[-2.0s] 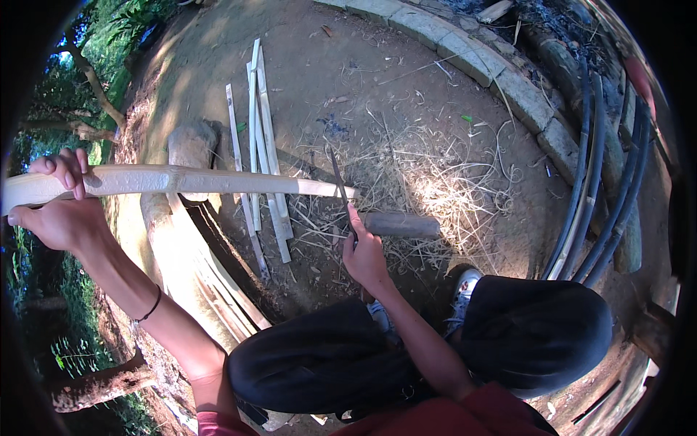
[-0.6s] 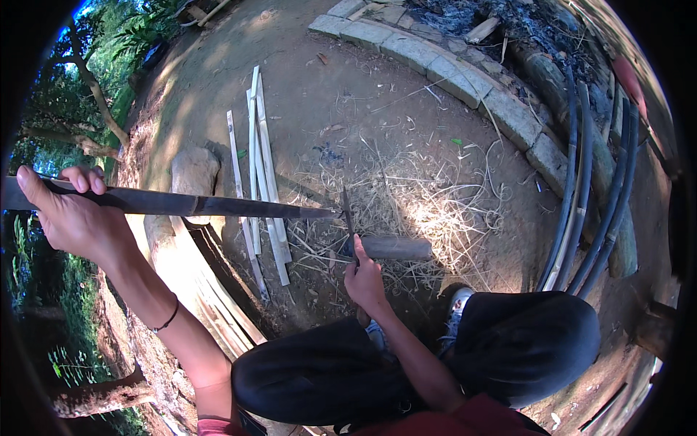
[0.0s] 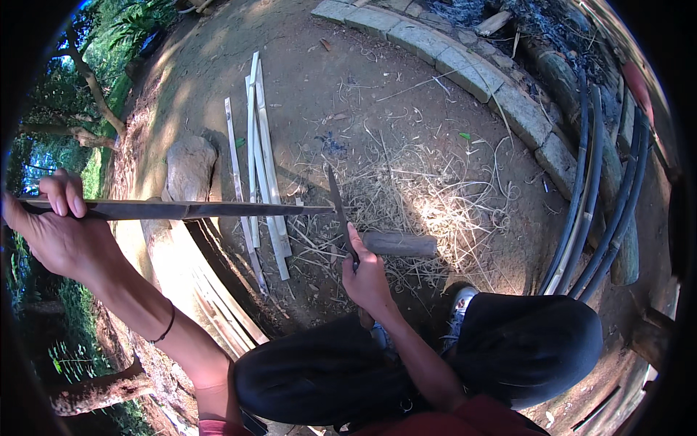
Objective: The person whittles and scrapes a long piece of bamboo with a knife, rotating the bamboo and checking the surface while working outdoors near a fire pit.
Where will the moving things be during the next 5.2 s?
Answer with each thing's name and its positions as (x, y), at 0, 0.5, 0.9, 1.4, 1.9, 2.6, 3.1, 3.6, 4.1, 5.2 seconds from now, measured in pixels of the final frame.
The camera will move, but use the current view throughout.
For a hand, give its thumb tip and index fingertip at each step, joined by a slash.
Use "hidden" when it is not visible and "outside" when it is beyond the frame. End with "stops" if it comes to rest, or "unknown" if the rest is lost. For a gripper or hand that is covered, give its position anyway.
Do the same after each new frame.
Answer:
long flat bamboo strip: (163, 210) (170, 205) (171, 205) (175, 211) (174, 201) (159, 191) (94, 168) (134, 127) (109, 182) (101, 181)
long knife with wooden handle: (343, 221) (343, 220) (356, 223) (351, 226) (364, 228) (368, 225) (418, 204) (387, 214) (315, 209) (305, 212)
left hand: (19, 198)/(41, 186) (27, 188)/(47, 203) (27, 178)/(42, 201) (30, 196)/(41, 196) (23, 169)/(38, 183) unknown
right hand: (346, 258)/(354, 221) (348, 255)/(354, 217) (361, 249)/(365, 217) (354, 256)/(360, 222) (366, 253)/(372, 224) (370, 256)/(376, 227) (415, 223)/(424, 195) (392, 241)/(398, 195) (338, 249)/(327, 197) (330, 256)/(319, 197)

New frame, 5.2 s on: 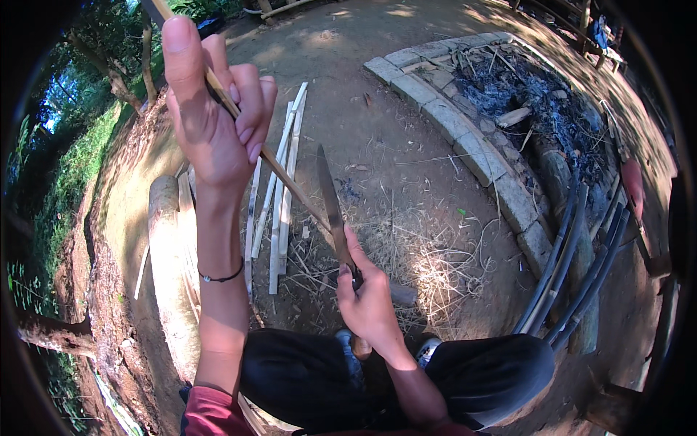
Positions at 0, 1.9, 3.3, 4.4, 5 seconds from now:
long flat bamboo strip: (261, 149) (308, 175) (230, 174) (157, 173) (184, 173)
long knife with wooden handle: (339, 234) (356, 248) (358, 277) (406, 257) (425, 257)
left hand: (145, 50)/(224, 88) (164, 36)/(255, 99) (126, 62)/(157, 124) (59, 130)/(74, 152) (127, 133)/(153, 118)
right hand: (348, 272)/(352, 227) (356, 282)/(367, 242) (359, 308)/(365, 284) (399, 273)/(412, 253) (419, 268)/(428, 255)

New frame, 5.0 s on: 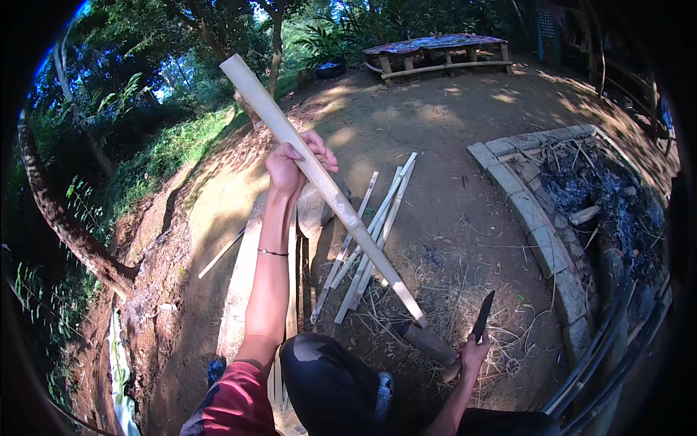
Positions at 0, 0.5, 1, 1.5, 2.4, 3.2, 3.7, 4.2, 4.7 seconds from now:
long flat bamboo strip: (332, 194) (392, 164) (447, 158) (479, 139) (438, 263) (371, 180) (425, 175) (447, 195) (452, 213)
long knife with wooden handle: (479, 327) (478, 261) (477, 200) (505, 174) (501, 278) (410, 336) (471, 320) (453, 289) (453, 287)
left hand: (299, 148)/(320, 147) (379, 131)/(404, 109) (400, 115)/(424, 115) (417, 305)/(429, 317) (316, 229)/(327, 239) (344, 122)/(362, 143) (414, 129)/(431, 150) (412, 124)/(437, 144) (427, 133)/(446, 163)
right hand: (472, 335)/(482, 326) (453, 270)/(461, 267) (441, 219)/(460, 211) (465, 173)/(489, 172) (482, 268)/(487, 273) (415, 367)/(412, 363) (459, 339)/(456, 325) (445, 311)/(442, 312) (445, 301)/(439, 311)

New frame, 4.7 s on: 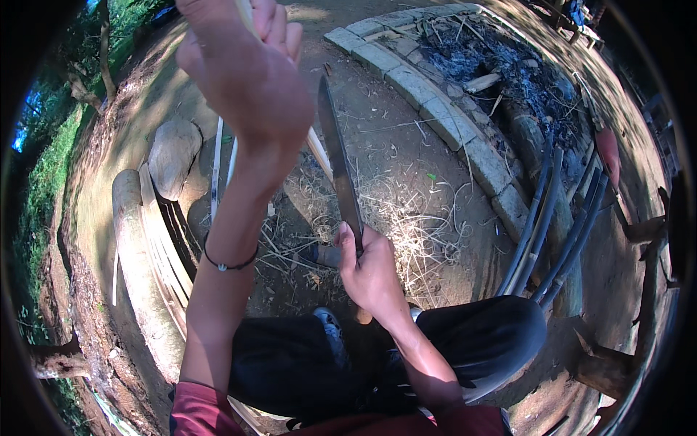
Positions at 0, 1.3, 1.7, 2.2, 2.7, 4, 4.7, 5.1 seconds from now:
long flat bamboo strip: (289, 98) (303, 120) (271, 115) (260, 122) (263, 128) (268, 133) (292, 132) (298, 134)
long knife with wooden handle: (347, 202) (353, 211) (343, 206) (341, 214) (350, 217) (359, 215) (355, 207) (355, 210)
left hand: outside/(251, 12) outside/(239, 29) (114, 15)/(211, 47) (105, 30)/(185, 58) (120, 14)/(183, 47) outside/(169, 17) outside/(204, 24) outside/(218, 6)
right hand: (343, 226)/(341, 239) (350, 234)/(348, 246) (341, 230)/(343, 240) (339, 254)/(351, 205) (347, 245)/(358, 206) (355, 240)/(369, 206) (355, 247)/(369, 204) (352, 252)/(366, 203)

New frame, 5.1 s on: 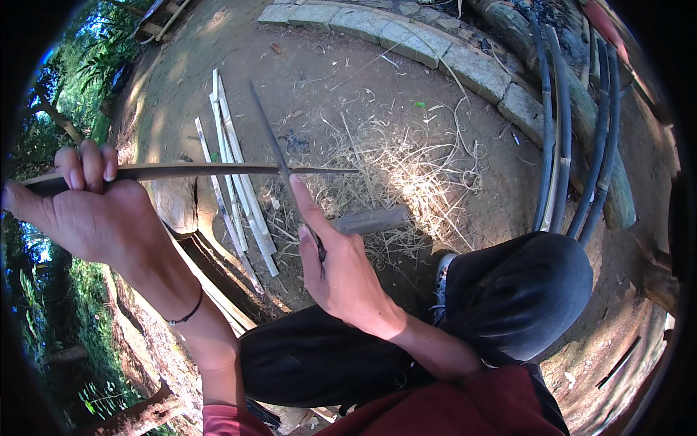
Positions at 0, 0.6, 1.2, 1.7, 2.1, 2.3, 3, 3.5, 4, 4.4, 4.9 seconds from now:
long flat bamboo strip: (163, 171) (167, 164) (167, 152) (146, 152) (138, 150) (101, 172) (133, 169) (147, 170) (148, 163) (149, 170) (151, 174)
long knife with wooden handle: (293, 191) (334, 190) (343, 189) (358, 191) (364, 192) (353, 177) (306, 181) (300, 181) (300, 180) (288, 186) (286, 187)
right hand: (309, 236)/(302, 179) (334, 220)/(333, 178) (345, 213)/(347, 178) (360, 213)/(363, 184) (366, 211)/(368, 184) (356, 200)/(360, 172) (320, 223)/(315, 174) (320, 224)/(315, 174) (318, 220)/(318, 172) (305, 228)/(303, 176) (302, 233)/(301, 178)

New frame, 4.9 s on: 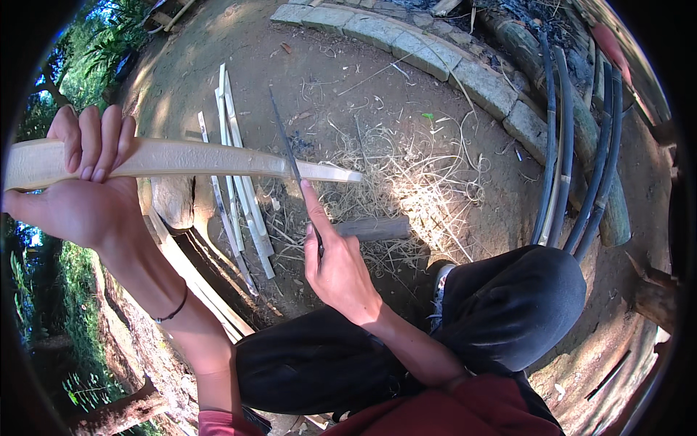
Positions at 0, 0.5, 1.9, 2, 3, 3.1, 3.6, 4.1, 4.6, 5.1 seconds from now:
long flat bamboo strip: (169, 157) (175, 157) (183, 155) (181, 155) (174, 150) (168, 148) (153, 147) (141, 142) stops
long knife with wooden handle: (302, 187) (331, 188) (309, 191) (313, 189) (350, 194) (347, 190) (343, 185) (337, 184) (364, 191) (354, 194)
right hand: (314, 236)/(319, 179) (330, 229)/(338, 182) (323, 231)/(326, 184) (323, 233)/(325, 187) (348, 225)/(355, 188) (349, 219)/(355, 183) (345, 215)/(353, 178) (345, 221)/(349, 186) (368, 226)/(373, 196) (358, 231)/(364, 200)

